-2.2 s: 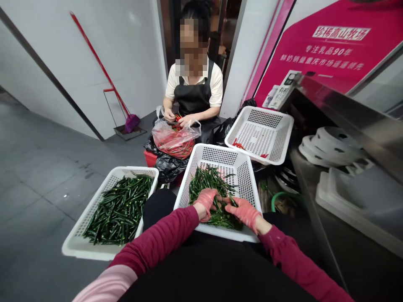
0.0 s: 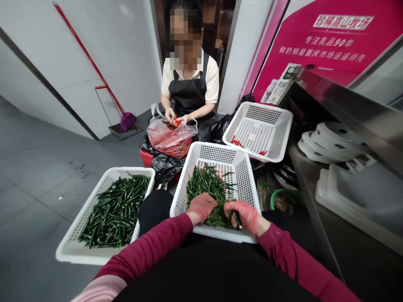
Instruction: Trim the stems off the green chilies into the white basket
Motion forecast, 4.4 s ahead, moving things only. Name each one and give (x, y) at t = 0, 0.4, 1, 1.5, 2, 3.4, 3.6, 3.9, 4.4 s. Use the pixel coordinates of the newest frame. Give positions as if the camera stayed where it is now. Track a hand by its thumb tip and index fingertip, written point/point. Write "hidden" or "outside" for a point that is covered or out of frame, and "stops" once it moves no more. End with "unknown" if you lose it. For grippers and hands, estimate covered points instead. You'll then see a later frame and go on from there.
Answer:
bunch of green chilies: (236, 217) (226, 187) (233, 201) (229, 210) (228, 211) (229, 205) (229, 213) (229, 197) (225, 185)
left hand: (216, 203)/(218, 205) (216, 212)/(216, 216) (223, 199)/(225, 202) (222, 202)/(224, 207) (221, 203)/(219, 207) (221, 199)/(217, 208) (223, 205)/(218, 213) (218, 204)/(219, 208) (218, 204)/(213, 210)
right hand: (226, 203)/(225, 210) (227, 192)/(228, 189) (228, 203)/(229, 208) (226, 209)/(229, 212) (224, 215)/(226, 217) (229, 208)/(227, 203) (227, 219)/(226, 216) (225, 199)/(224, 196) (224, 191)/(223, 187)

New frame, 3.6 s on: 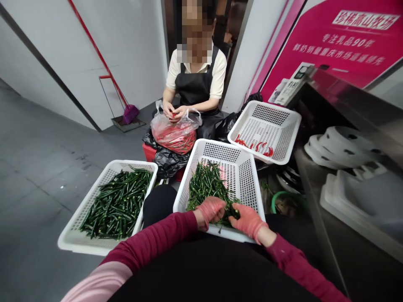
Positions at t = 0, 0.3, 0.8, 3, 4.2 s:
bunch of green chilies: (232, 212) (233, 196) (229, 184) (227, 195) (224, 191)
left hand: (227, 204)/(221, 212) (222, 203)/(223, 207) (221, 203)/(216, 208) (219, 217)/(214, 217) (225, 221)/(216, 224)
right hand: (230, 218)/(229, 215) (229, 198)/(228, 195) (227, 190)/(226, 186) (223, 196)/(226, 193) (224, 190)/(224, 186)

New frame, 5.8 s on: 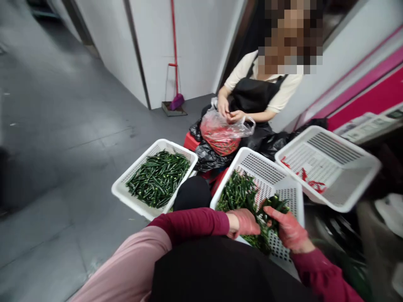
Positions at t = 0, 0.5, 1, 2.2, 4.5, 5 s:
right hand: (264, 205)/(263, 204) (184, 161)/(188, 156) (253, 201)/(255, 202) (274, 222)/(266, 210) (263, 217)/(265, 219) (267, 220)/(268, 223)

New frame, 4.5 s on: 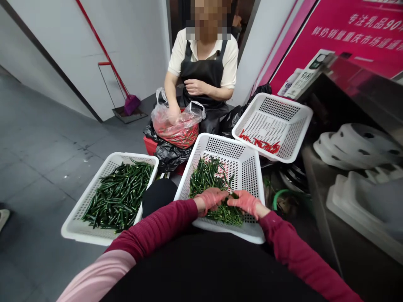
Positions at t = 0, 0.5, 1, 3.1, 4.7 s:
bunch of green chilies: (232, 197) (234, 206) (234, 184) (224, 163) (233, 197)
left hand: (227, 195)/(225, 203) (219, 203)/(217, 202) (225, 201)/(222, 206) (230, 202)/(224, 212) (226, 207)/(219, 211)
right hand: (227, 199)/(231, 200) (228, 202)/(231, 204) (228, 181)/(231, 183) (220, 166)/(224, 164) (226, 196)/(226, 193)

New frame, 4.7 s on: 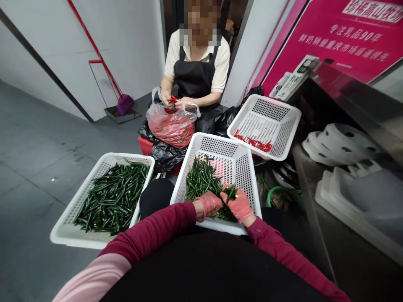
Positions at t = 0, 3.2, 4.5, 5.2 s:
bunch of green chilies: hidden (222, 170) (230, 195) (227, 193)
left hand: (223, 204)/(216, 208) (219, 208)/(211, 211) (226, 189)/(223, 191) (233, 203)/(228, 207)
right hand: (223, 193)/(223, 190) (220, 172)/(222, 171) (230, 197)/(225, 194) (226, 194)/(224, 191)

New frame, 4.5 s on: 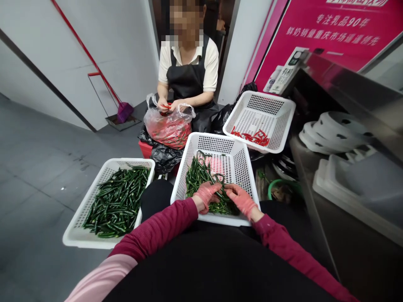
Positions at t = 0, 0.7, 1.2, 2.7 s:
bunch of green chilies: (227, 190) (225, 189) (234, 186) (225, 173)
left hand: (222, 184)/(220, 187) (230, 197)/(226, 202) (226, 195)/(222, 201) (221, 191)/(218, 199)
right hand: (227, 192)/(223, 190) (223, 189)/(221, 187) (229, 182)/(230, 185) (220, 172)/(220, 172)

